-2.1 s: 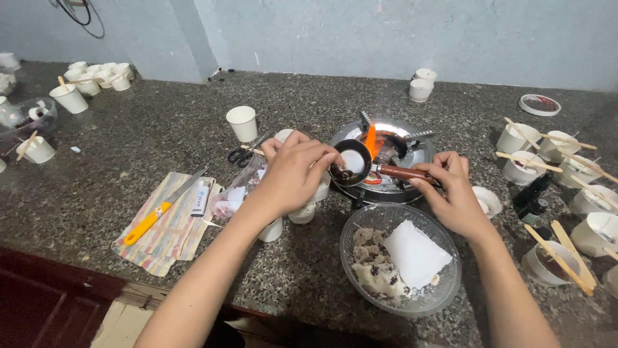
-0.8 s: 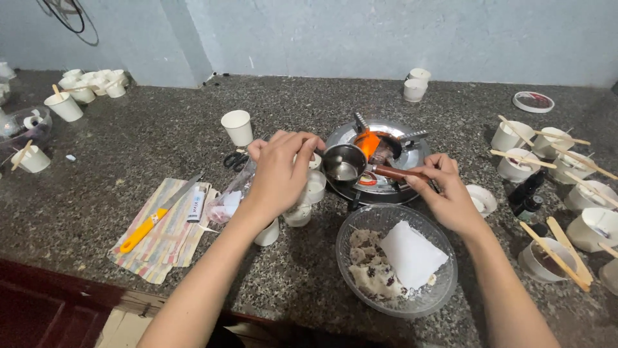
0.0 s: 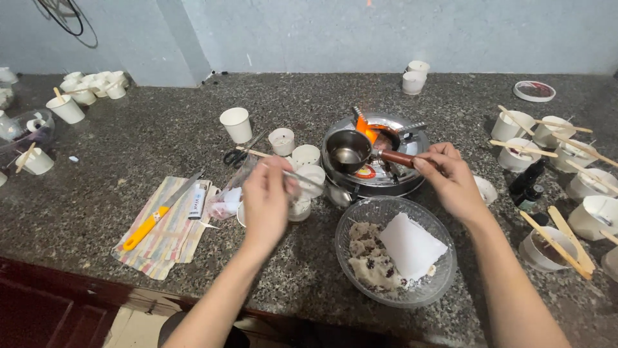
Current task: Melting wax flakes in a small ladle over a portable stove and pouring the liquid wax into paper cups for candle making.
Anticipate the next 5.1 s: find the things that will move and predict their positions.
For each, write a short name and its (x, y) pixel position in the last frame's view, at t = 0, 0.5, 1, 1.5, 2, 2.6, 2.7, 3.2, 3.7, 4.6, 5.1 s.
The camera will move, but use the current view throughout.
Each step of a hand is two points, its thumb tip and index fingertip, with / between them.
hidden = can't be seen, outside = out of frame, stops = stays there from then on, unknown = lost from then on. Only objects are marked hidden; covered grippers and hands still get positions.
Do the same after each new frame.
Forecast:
small metal ladle with wooden handle: (362, 153) (365, 149) (367, 148) (368, 148) (371, 140) (378, 135) (378, 133) (373, 144) (360, 158) (359, 161) (367, 149)
metal spoon: (314, 185) (334, 220) (334, 218) (334, 208) (328, 132) (354, 128) (356, 110) (348, 116) (336, 137) (331, 145) (337, 133)
lump of white wax flakes: hidden (367, 234) (371, 226) (373, 215) (352, 132) (364, 129) (365, 128) (362, 140) (347, 150) (336, 157) (341, 141)
left hand: (273, 163)/(292, 172) (325, 207)/(334, 220) (304, 206)/(322, 211) (295, 195)/(310, 199) (295, 121)/(311, 123) (356, 93)/(356, 111) (354, 89)/(358, 104) (348, 102)/(353, 111) (339, 117)/(337, 133) (338, 126)/(336, 144) (340, 118)/(341, 132)

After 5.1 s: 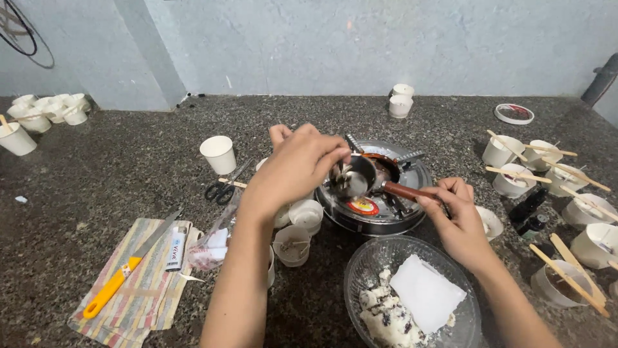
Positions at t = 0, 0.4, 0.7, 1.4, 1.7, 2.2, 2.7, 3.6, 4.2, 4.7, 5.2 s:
small metal ladle with wooden handle: (367, 181) (379, 168) (376, 172) (370, 180) (373, 180) (373, 180) (375, 177) (373, 173) (378, 171) (387, 163) (386, 168)
metal spoon: (341, 172) (353, 166) (357, 171) (341, 163) (356, 155) (351, 162) (341, 166) (341, 150) (352, 158) (353, 159) (355, 149)
lump of white wax flakes: (346, 180) (349, 178) (351, 177) (357, 175) (358, 183) (349, 180) (353, 182) (358, 184) (364, 176) (381, 166) (373, 176)
left hand: (345, 156)/(345, 169) (357, 153)/(358, 167) (363, 158)/(363, 173) (342, 140)/(344, 156) (353, 135)/(363, 150) (354, 149)/(365, 159) (353, 149)/(362, 152) (330, 121)/(343, 139) (344, 127)/(355, 147) (353, 135)/(363, 151) (350, 129)/(360, 143)
right hand: (423, 199)/(416, 194) (431, 193)/(427, 187) (427, 196)/(423, 188) (428, 196)/(417, 195) (435, 194)/(421, 192) (435, 197)/(424, 186) (434, 198)/(423, 186) (429, 193)/(422, 188) (429, 193)/(422, 181) (441, 190)/(433, 174) (442, 188)/(432, 175)

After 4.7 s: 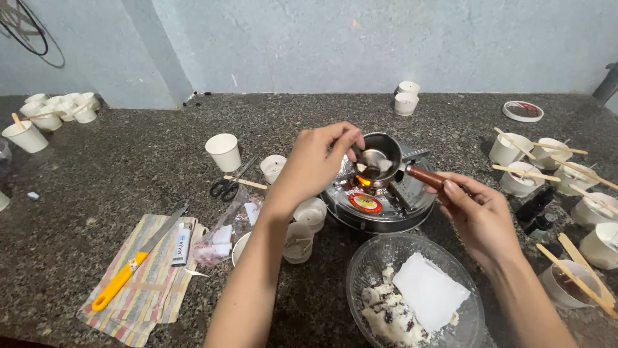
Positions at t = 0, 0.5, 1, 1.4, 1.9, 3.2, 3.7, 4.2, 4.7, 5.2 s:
metal spoon: (355, 158) (357, 147) (349, 146) (351, 148) (346, 146) (351, 155) (358, 146) (355, 162) (355, 147) (365, 166)
lump of white wax flakes: (383, 165) (375, 175) (374, 178) (375, 177) (370, 182) (367, 166) (376, 179) (359, 172) stops
left hand: (355, 134)/(365, 150) (352, 127)/(362, 142) (339, 120)/(350, 141) (341, 121)/(353, 140) (335, 116)/(348, 137) (352, 133)/(360, 149) (359, 128)/(367, 145) (360, 137)/(365, 159) (354, 128)/(361, 143) (366, 139)/(368, 161)

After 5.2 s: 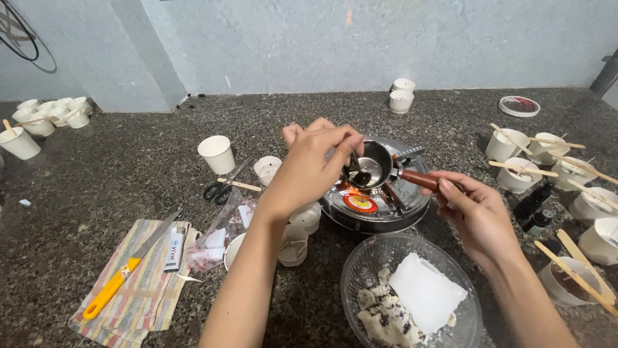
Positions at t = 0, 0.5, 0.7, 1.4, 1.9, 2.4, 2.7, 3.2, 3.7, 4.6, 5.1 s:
small metal ladle with wooden handle: (381, 168) (381, 164) (379, 169) (378, 190) (379, 192) (377, 191) (379, 187) (379, 187) (376, 192) stops
metal spoon: (356, 165) (362, 160) (353, 151) (363, 181) (357, 188) (356, 185) (361, 171) (362, 181) (355, 166) (360, 192) (362, 189)
lump of white wax flakes: (354, 172) (355, 176) (356, 178) (352, 189) (349, 197) (355, 201) (359, 203) (352, 203) (343, 198) hidden hidden
left hand: (357, 138)/(360, 160) (361, 145)/(368, 157) (352, 132)/(365, 140) (367, 156)/(370, 177) (362, 157)/(362, 183) (362, 157)/(365, 182) (358, 145)/(367, 168) (359, 146)/(366, 173) (361, 144)/(356, 167) (369, 158)/(373, 189) (375, 160)/(373, 183)
right hand: (441, 185)/(430, 173) (431, 191)/(425, 173) (437, 188)/(427, 174) (443, 186)/(427, 187) (443, 186)/(427, 187) (441, 187)/(427, 185) (443, 183)/(429, 182) (442, 183)/(430, 182) (439, 186)/(426, 185) stops

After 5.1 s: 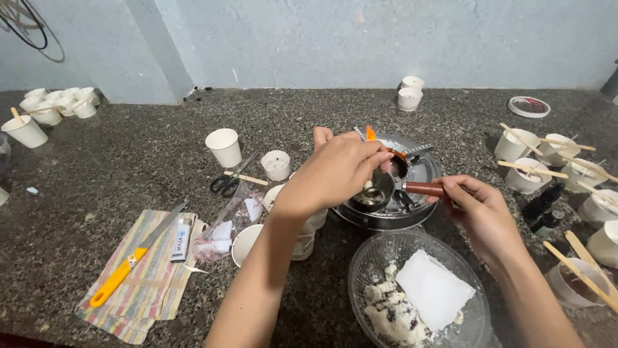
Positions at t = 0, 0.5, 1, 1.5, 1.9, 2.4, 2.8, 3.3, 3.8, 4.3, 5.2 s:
small metal ladle with wooden handle: (385, 189) (384, 191) (384, 191) (384, 190) (385, 191) (384, 191) (384, 190) (385, 189) (384, 188) (388, 180) (388, 160)
metal spoon: (373, 184) (375, 183) (377, 183) (379, 182) (382, 180) (372, 187) (369, 186) (370, 188) (376, 178) (380, 179) (361, 146)
lump of white wax flakes: hidden (368, 198) (367, 202) (369, 199) hidden hidden hidden (370, 200) (371, 196) (374, 184) (378, 164)
left hand: (387, 155)/(384, 178) (385, 155)/(370, 183) (389, 150)/(382, 173) (388, 140)/(383, 167) (386, 141)/(386, 171) (385, 155)/(391, 176) (382, 153)/(381, 183) (391, 157)/(390, 179) (386, 158)/(390, 175) (390, 156)/(391, 178) (365, 130)/(375, 138)

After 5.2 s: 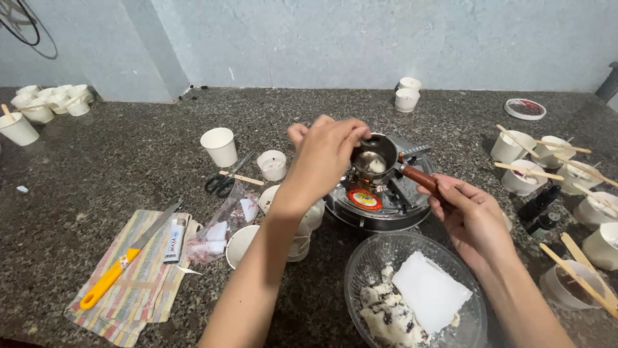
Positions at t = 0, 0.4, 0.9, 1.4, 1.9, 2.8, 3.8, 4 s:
small metal ladle with wooden handle: (385, 160) (384, 164) (380, 172) (383, 188) (387, 181) (389, 185) (388, 189) (383, 189)
metal spoon: (358, 147) (357, 150) (363, 157) (368, 176) (372, 178) (378, 179) (369, 187) (357, 173)
lump of white wax flakes: (376, 165) (371, 151) (365, 170) (359, 190) (362, 186) (367, 195) hidden hidden
left hand: (362, 130)/(372, 139) (362, 133)/(367, 143) (361, 137)/(373, 147) (375, 146)/(376, 174) (379, 153)/(378, 178) (386, 158)/(385, 179) (386, 160)/(381, 184) (374, 149)/(377, 159)
right hand: (440, 189)/(432, 178) (440, 188)/(430, 179) (442, 187)/(432, 181) (450, 182)/(434, 183) (453, 183)/(441, 180) (456, 182)/(444, 183) (456, 179)/(445, 182) (451, 184)/(441, 185)

